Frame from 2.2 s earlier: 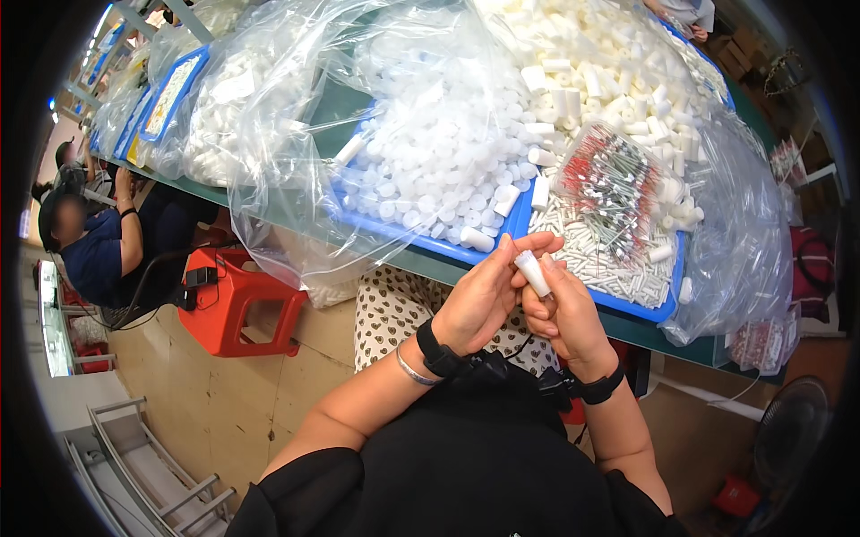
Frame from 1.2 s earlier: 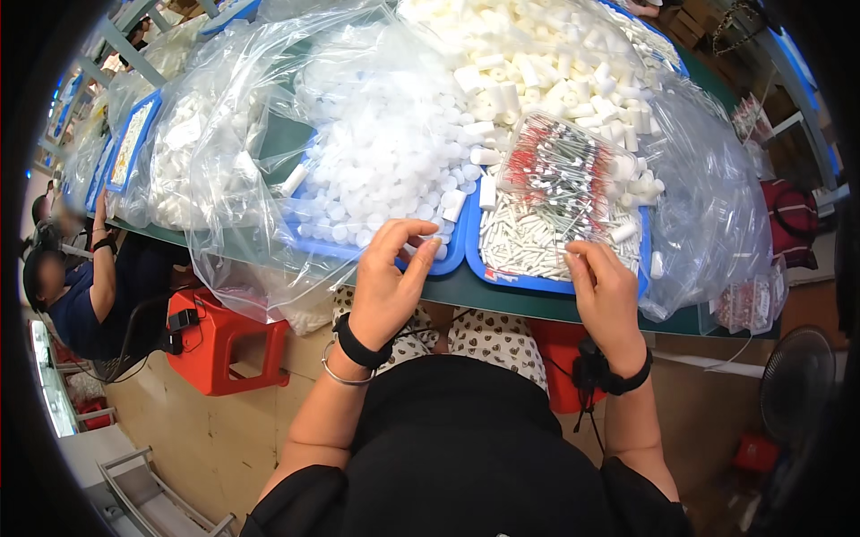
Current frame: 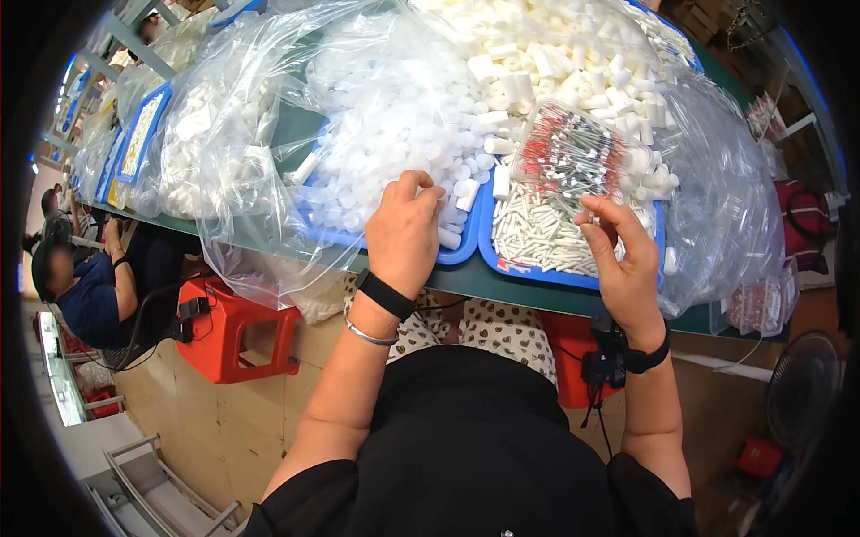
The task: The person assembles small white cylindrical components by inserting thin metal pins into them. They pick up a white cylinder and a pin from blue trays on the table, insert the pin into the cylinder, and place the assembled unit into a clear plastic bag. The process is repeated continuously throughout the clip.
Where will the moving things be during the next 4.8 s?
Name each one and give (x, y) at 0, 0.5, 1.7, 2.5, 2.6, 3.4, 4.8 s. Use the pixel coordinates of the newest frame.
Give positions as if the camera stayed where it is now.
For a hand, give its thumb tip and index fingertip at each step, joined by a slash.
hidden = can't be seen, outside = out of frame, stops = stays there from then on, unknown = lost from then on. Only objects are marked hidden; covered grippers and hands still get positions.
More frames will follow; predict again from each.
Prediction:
translucent round cap: hidden (457, 216) (497, 251) (498, 256) (498, 256) (500, 257) (499, 242)
thin metal pin with red tip: (587, 211) (554, 255) (528, 274) (522, 267) (522, 267) (520, 264) (511, 250)
left hand: (437, 205)/(440, 194) (445, 207)/(459, 207) (476, 239)/(507, 245) (491, 249)/(503, 246) (490, 249)/(504, 246) (491, 252)/(506, 248) (478, 238)/(502, 228)
right hand: (587, 227)/(588, 204) (552, 264)/(556, 253) (535, 285)/(544, 285) (546, 280)/(554, 276) (545, 280)/(554, 276) (547, 278)/(556, 275) (571, 239)/(562, 226)

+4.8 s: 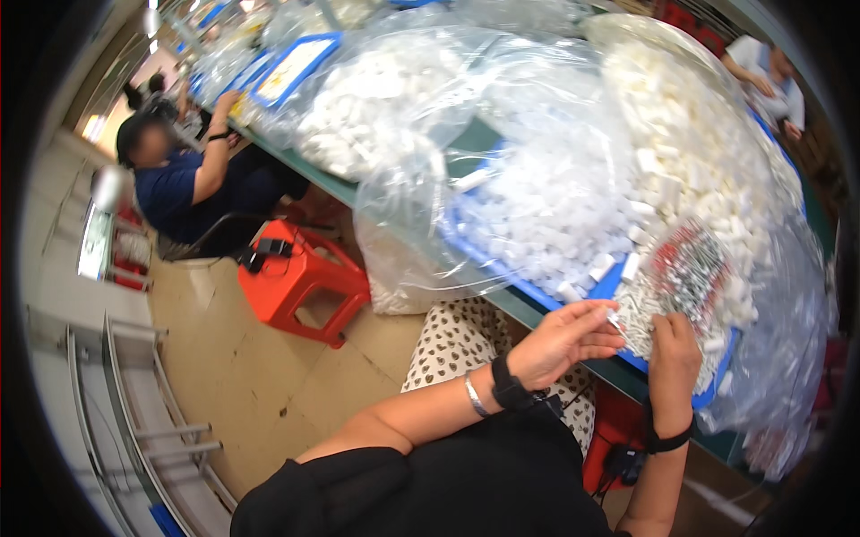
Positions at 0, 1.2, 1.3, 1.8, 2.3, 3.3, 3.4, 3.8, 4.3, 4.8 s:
white hollow cylinder: (717, 343) (717, 343) (717, 343) (717, 343) (717, 343) (713, 348) (726, 350) (652, 365) (630, 373) (622, 373)
translucent round cap: (613, 317) (624, 308) (635, 327) (639, 346) (644, 347) (615, 326) (617, 324) (637, 342) (622, 350) (618, 354)
thin metal pin with red tip: (619, 328) (632, 323) (639, 337) (645, 357) (649, 358) (620, 340) (622, 338) (639, 357) (617, 369) hidden
thin white sleeve: hidden (642, 344) (638, 348) (648, 364) (652, 364) (626, 356) (627, 352) (642, 373) (617, 382) hidden
left hand: (600, 308)/(617, 306) (614, 309)/(629, 301) (623, 325)/(638, 312) (628, 349)/(642, 333) (634, 352)/(646, 335) (612, 316)/(624, 313) (614, 316)/(626, 313) (633, 338)/(646, 334) (622, 345)/(632, 347) (617, 355)/(627, 346)
right hand: (664, 336)/(662, 322) (651, 349)/(651, 342) (648, 347)/(645, 342) (636, 363)/(644, 357) (649, 368)/(655, 361) (719, 358)/(721, 346) (725, 360)/(729, 347) (658, 367)/(650, 349) (638, 367)/(626, 359) (633, 368)/(628, 362)

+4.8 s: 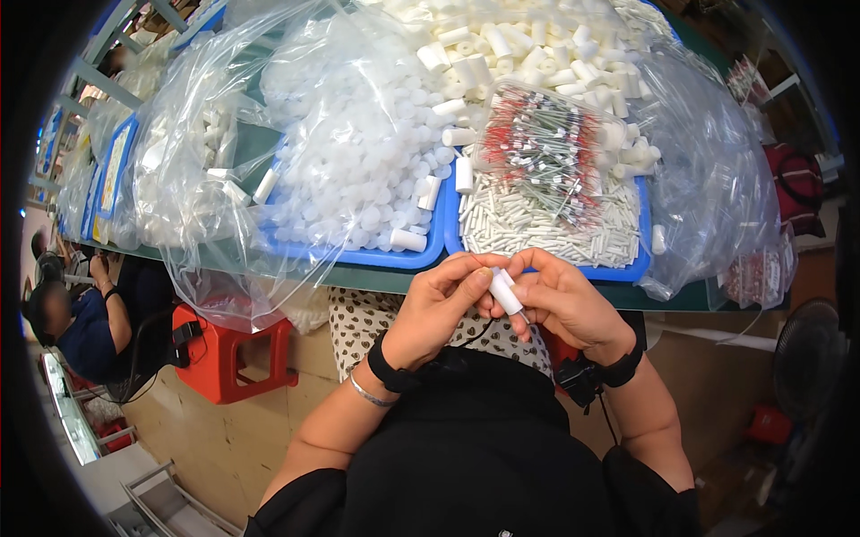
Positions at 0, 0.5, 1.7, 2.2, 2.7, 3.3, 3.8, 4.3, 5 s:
white hollow cylinder: (507, 295) (484, 278) (475, 276) (494, 284) (489, 280) (485, 275) stops
translucent round cap: (494, 275) (457, 264) (450, 259) (468, 266) (465, 264) stops
left hand: (491, 277)/(504, 260) (465, 262)/(472, 258) (453, 252)/(467, 254) (472, 260)/(484, 264) (467, 256)/(478, 259) (462, 254)/(479, 253) (458, 251)/(475, 255) (465, 253)/(476, 256) (474, 252)/(488, 258)
right hand: (518, 282)/(511, 278) (656, 233)/(671, 211) (744, 288)/(736, 283) (742, 297)/(735, 297) (746, 304)/(743, 299) (746, 299)/(743, 291) (747, 318)/(746, 312) (747, 300)/(744, 294) (741, 294)/(739, 287)

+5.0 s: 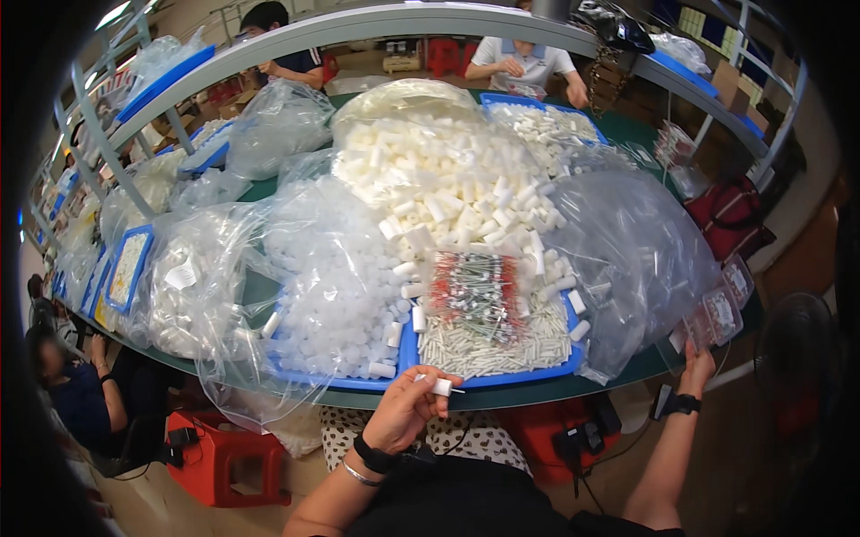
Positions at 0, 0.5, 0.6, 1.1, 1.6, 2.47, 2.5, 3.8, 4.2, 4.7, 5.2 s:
white hollow cylinder: (442, 387) (440, 386) (438, 387) (417, 388) (455, 393) (446, 380) (450, 381) (452, 403) (454, 395) (447, 405) (451, 395)
translucent round cap: (422, 380) (421, 380) (418, 380) (400, 379) (436, 384) (425, 378) (427, 378) (440, 404) (439, 402) stops
left hand: (430, 373)/(441, 376) (428, 371)/(441, 374) (428, 373)/(440, 375) (403, 372)/(413, 378) (443, 376)/(455, 378) (430, 369)/(448, 372) (431, 369)/(449, 373) (464, 405)/(469, 375) (439, 379)/(463, 359) (437, 388)/(459, 361) (430, 379)/(457, 358)
right hand: (702, 344)/(699, 339) (712, 351)/(711, 350) (708, 339)/(710, 335) (700, 330)/(699, 330) (590, 328)/(588, 320) (511, 375)/(510, 354) (500, 383)/(499, 361) (454, 409)/(451, 394) (448, 405)/(450, 382) (447, 413)/(446, 393) (446, 405)/(447, 385)

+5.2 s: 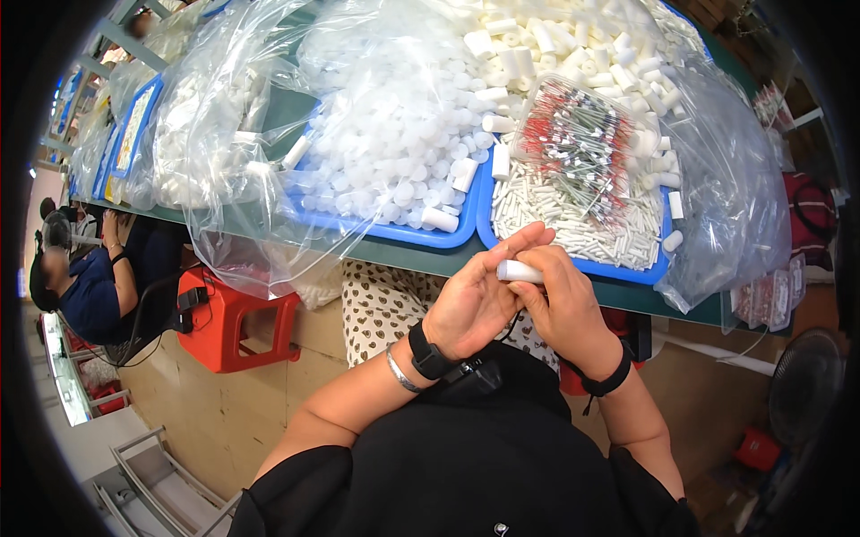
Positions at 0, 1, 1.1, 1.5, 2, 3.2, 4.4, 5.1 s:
white hollow cylinder: (524, 273) (511, 276) (513, 267) (514, 261) (506, 268) (508, 261) (286, 129) (286, 129)
translucent round cap: (504, 270) (501, 255) (501, 254) (500, 246) hidden (494, 244) (281, 143) (281, 143)
left hand: (503, 246)/(538, 225) (495, 240)/(540, 225) (491, 232)/(537, 219) (481, 228)/(525, 214) (492, 227)/(533, 223) (480, 225)/(527, 223) (435, 195)/(440, 168) (448, 170)/(446, 162)
right hand: (514, 285)/(523, 259) (509, 283)/(514, 261) (506, 279)/(515, 257) (502, 269)/(504, 254) (512, 256)/(496, 278) (517, 239)/(494, 274) (602, 198)/(602, 185) (584, 185)/(587, 179)

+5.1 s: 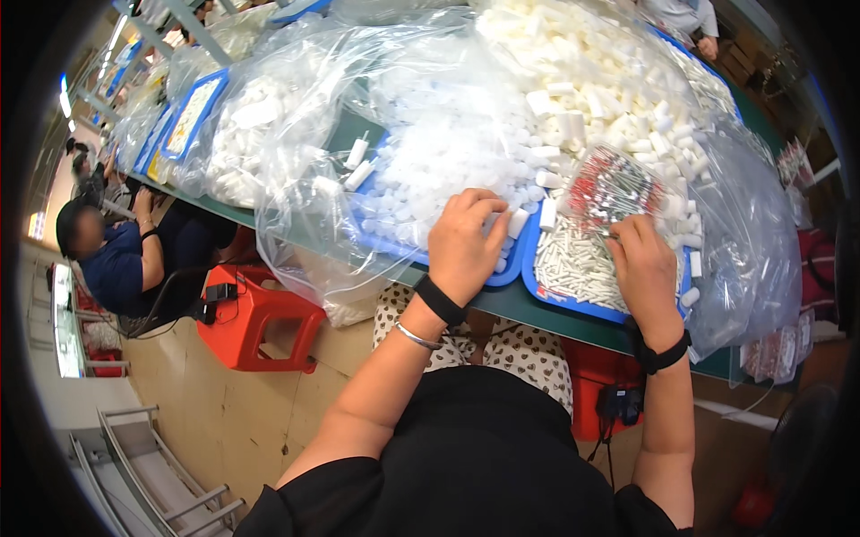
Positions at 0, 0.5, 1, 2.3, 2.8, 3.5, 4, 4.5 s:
translucent round cap: hidden (519, 246) (555, 272) (558, 289) (518, 259) (506, 250) (507, 243) (513, 243)
thin metal pin with red tip: hidden (629, 228) (591, 292) (566, 295) (535, 267) (526, 259) (526, 252) (531, 252)
left hand: (503, 216)/(502, 209) (507, 246)/(513, 246) (537, 265)/(561, 263) (548, 289)/(564, 283) (506, 259)/(521, 248) (495, 248)/(511, 238) (495, 241)/(509, 232) (501, 241)/(515, 231)
right hand: (618, 242)/(622, 237) (633, 236)/(635, 229) (601, 295)/(607, 289) (569, 300)/(571, 302) (576, 274)/(574, 268) (575, 270)/(574, 268) (572, 268)/(577, 262) (575, 276)/(576, 264)

